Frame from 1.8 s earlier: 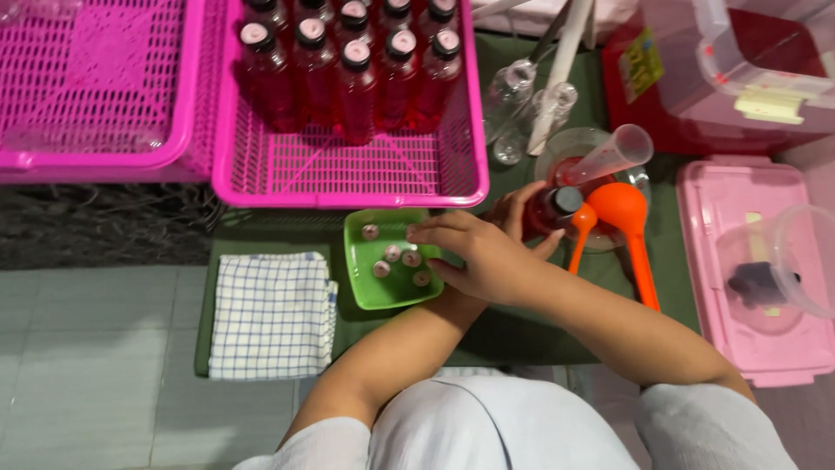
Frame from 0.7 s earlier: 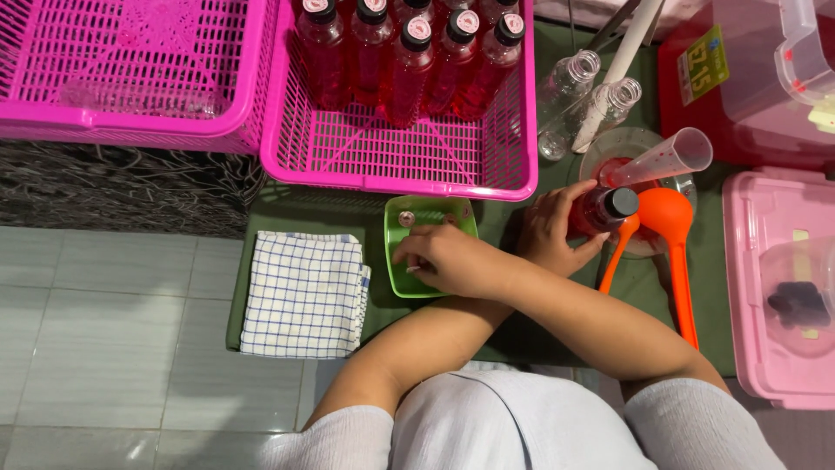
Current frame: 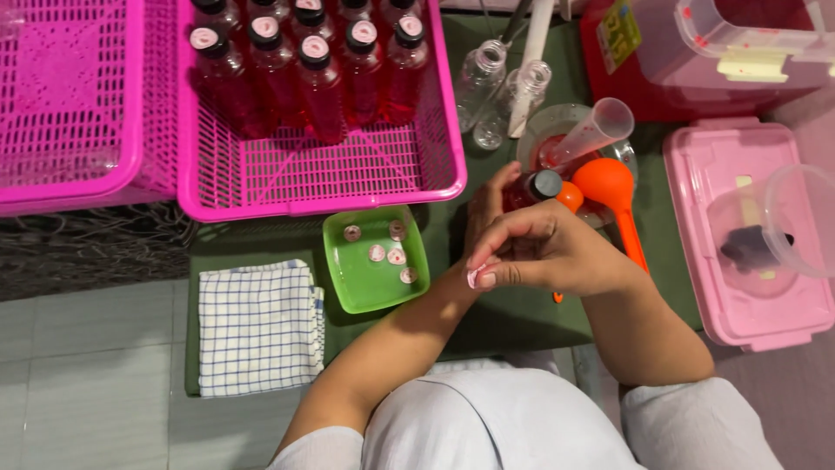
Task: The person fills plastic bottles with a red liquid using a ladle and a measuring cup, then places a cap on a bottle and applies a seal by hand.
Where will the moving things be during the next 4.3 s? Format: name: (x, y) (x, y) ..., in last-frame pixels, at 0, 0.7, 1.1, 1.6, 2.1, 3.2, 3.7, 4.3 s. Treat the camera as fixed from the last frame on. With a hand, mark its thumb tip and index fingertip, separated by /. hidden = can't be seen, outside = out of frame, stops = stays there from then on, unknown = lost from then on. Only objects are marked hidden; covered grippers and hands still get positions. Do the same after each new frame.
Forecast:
round pink seal sticker: (475, 277) (558, 271) (551, 273) (547, 275) (542, 272) (535, 273) (529, 269) (528, 266)
left hand: (534, 213)/(512, 165) (542, 263)/(544, 256) (547, 274)/(546, 265) (541, 276)/(541, 270) (539, 280)/(531, 264) (531, 281)/(521, 269) (527, 278)/(512, 267) (523, 275)/(511, 263)
right hand: (474, 285)/(466, 268) (566, 277)/(571, 261) (557, 279)/(567, 265) (545, 284)/(557, 272) (540, 281)/(549, 274) (540, 290)/(545, 279) (537, 285)/(539, 274) (536, 282)/(538, 271)

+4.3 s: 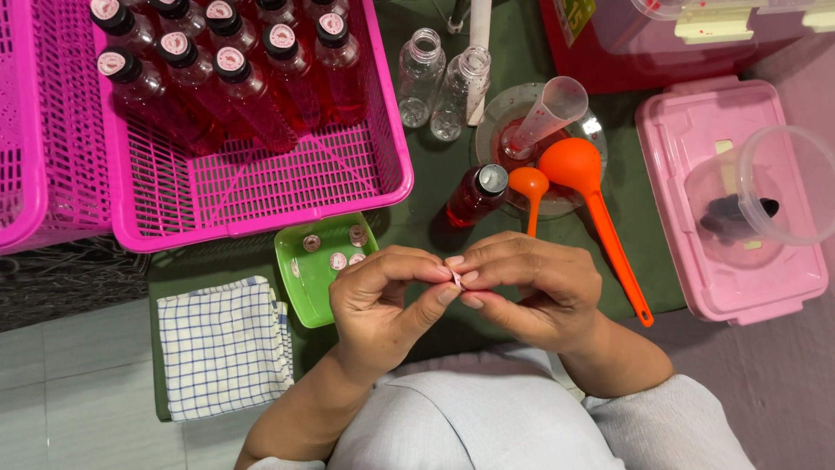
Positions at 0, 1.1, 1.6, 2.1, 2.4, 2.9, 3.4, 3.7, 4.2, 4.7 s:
round pink seal sticker: (457, 279) (458, 280) (459, 281) (459, 283) (459, 283) (459, 285) (465, 281) (460, 276) (467, 309) (472, 327)
left hand: (454, 288)/(443, 276) (455, 289)/(444, 277) (455, 290)/(444, 279) (456, 292)/(445, 282) (455, 291)/(444, 281) (458, 293)/(443, 271) (455, 287)/(446, 278) (449, 281)/(442, 273) (454, 313)/(459, 320) (460, 328)/(457, 326)
right hand: (464, 297)/(465, 285) (466, 295)/(468, 286) (467, 295)/(468, 286) (470, 298)/(468, 289) (470, 296)/(468, 288) (469, 297)/(469, 288) (474, 284)/(470, 275) (469, 280)/(466, 262) (475, 304)/(479, 309) (480, 317)/(483, 335)

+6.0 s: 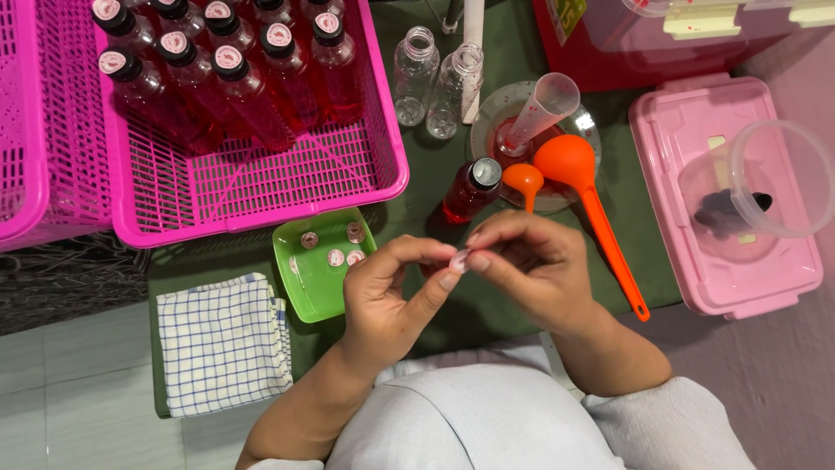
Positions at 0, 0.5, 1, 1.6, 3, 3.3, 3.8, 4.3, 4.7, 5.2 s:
black-capped bottle of red liquid: (471, 189) (471, 189) (471, 189) (467, 191) (215, 126) (162, 135) (161, 147) stops
round pink seal sticker: (459, 261) (489, 169) (482, 173) (483, 172) (217, 48) (143, 88) (132, 108) (95, 114) stops
left hand: (458, 272)/(451, 248) (482, 257)/(454, 202) (486, 258)/(461, 201) (481, 263)/(454, 206) (240, 304)/(228, 288) (238, 303)/(230, 288) (239, 305)/(233, 290) (241, 302)/(233, 287) (240, 301)/(230, 285) (311, 321)/(298, 299)
right hand: (470, 257)/(475, 241) (498, 164)/(500, 156) (490, 173)/(491, 163) (484, 170)/(494, 137) (245, 98)/(216, 20) (168, 116)/(132, 62) (149, 133)/(126, 86) (205, 179)/(163, 75) (536, 148)/(572, 53) (807, 149)/outside

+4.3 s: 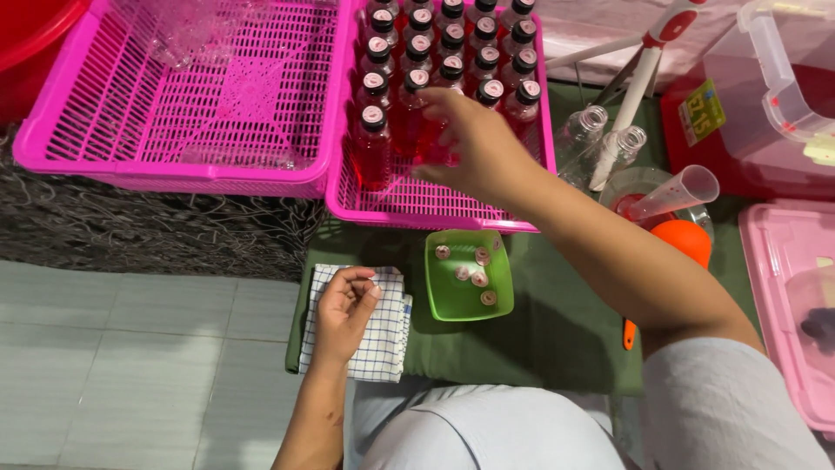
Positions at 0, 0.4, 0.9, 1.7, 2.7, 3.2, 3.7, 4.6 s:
large orange ladle: (688, 248) (688, 248) (688, 248) (688, 248) (724, 277) outside outside outside
left hand: (375, 288)/(371, 274) (372, 287)/(367, 272) (448, 318)/(443, 296) (569, 348)/(571, 336) (640, 182)/(651, 145) (640, 164)/(645, 113) (633, 170)/(628, 126) (627, 170)/(617, 131)
right hand: (417, 178)/(423, 96) (716, 216)/(773, 149) outside (723, 205)/(752, 166) (735, 340)/(742, 337) (827, 356)/outside outside outside

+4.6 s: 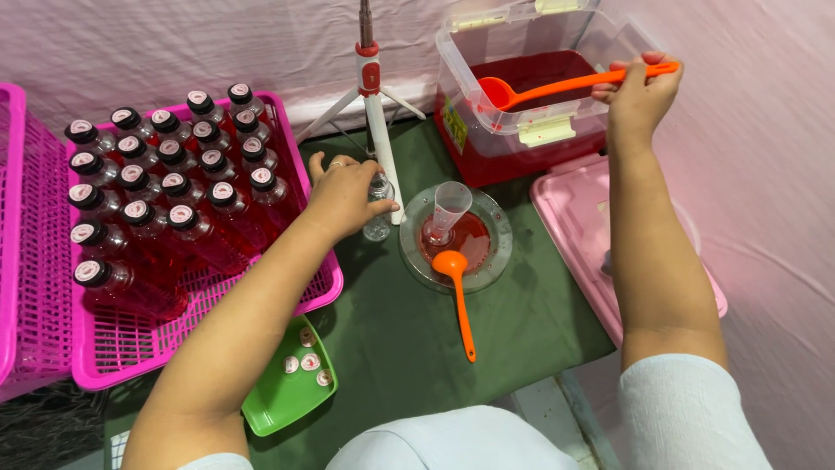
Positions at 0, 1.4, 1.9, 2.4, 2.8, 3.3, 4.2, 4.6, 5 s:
large orange ladle: (571, 85) (620, 124) (600, 178) (592, 188) (584, 194) (563, 219) (615, 108) (556, 90) (585, 76)
right hand: (639, 67)/(644, 59) (760, 94)/(770, 82) (709, 154)/(718, 154) (693, 173)/(708, 171) (684, 187)/(702, 186) (649, 242)/(669, 248) (694, 121)/(705, 115) (596, 64)/(597, 64) (667, 42)/(671, 41)

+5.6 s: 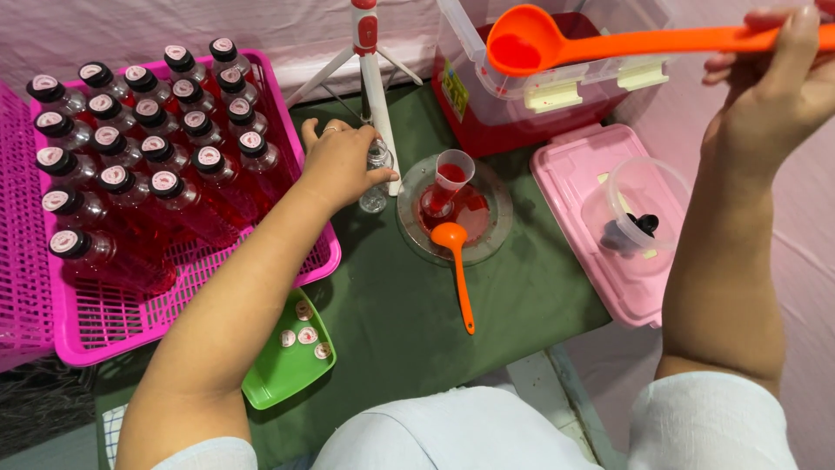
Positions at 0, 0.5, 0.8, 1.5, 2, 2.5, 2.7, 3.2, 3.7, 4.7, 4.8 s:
large orange ladle: (659, 42) (606, 154) (598, 166) (601, 165) (581, 182) (559, 196) (555, 198) (599, 152) (561, 48) (556, 241) (546, 243)
empty clear plastic bottle: (376, 176) (375, 177) (376, 176) (375, 177) (376, 177) (375, 176) (375, 176) (377, 178) (387, 215) (392, 296) (391, 297)
left hand: (399, 178)/(374, 148) (398, 177)/(374, 146) (398, 177)/(375, 145) (399, 177)/(375, 144) (398, 177)/(374, 146) (398, 177)/(374, 144) (398, 177)/(375, 144) (399, 180)/(371, 152) (409, 226)/(389, 185) (414, 312)/(395, 260) (417, 311)/(389, 260)
right hand: (807, 18)/(792, 9) (706, 149)/(722, 150) (681, 174)/(699, 176) (688, 173)/(708, 178) (655, 213)/(681, 216) (624, 251)/(636, 246) (619, 256)/(630, 253) (697, 209)/(718, 201) (577, 108)/(565, 110) (611, 292)/(618, 296) (595, 292)/(602, 297)

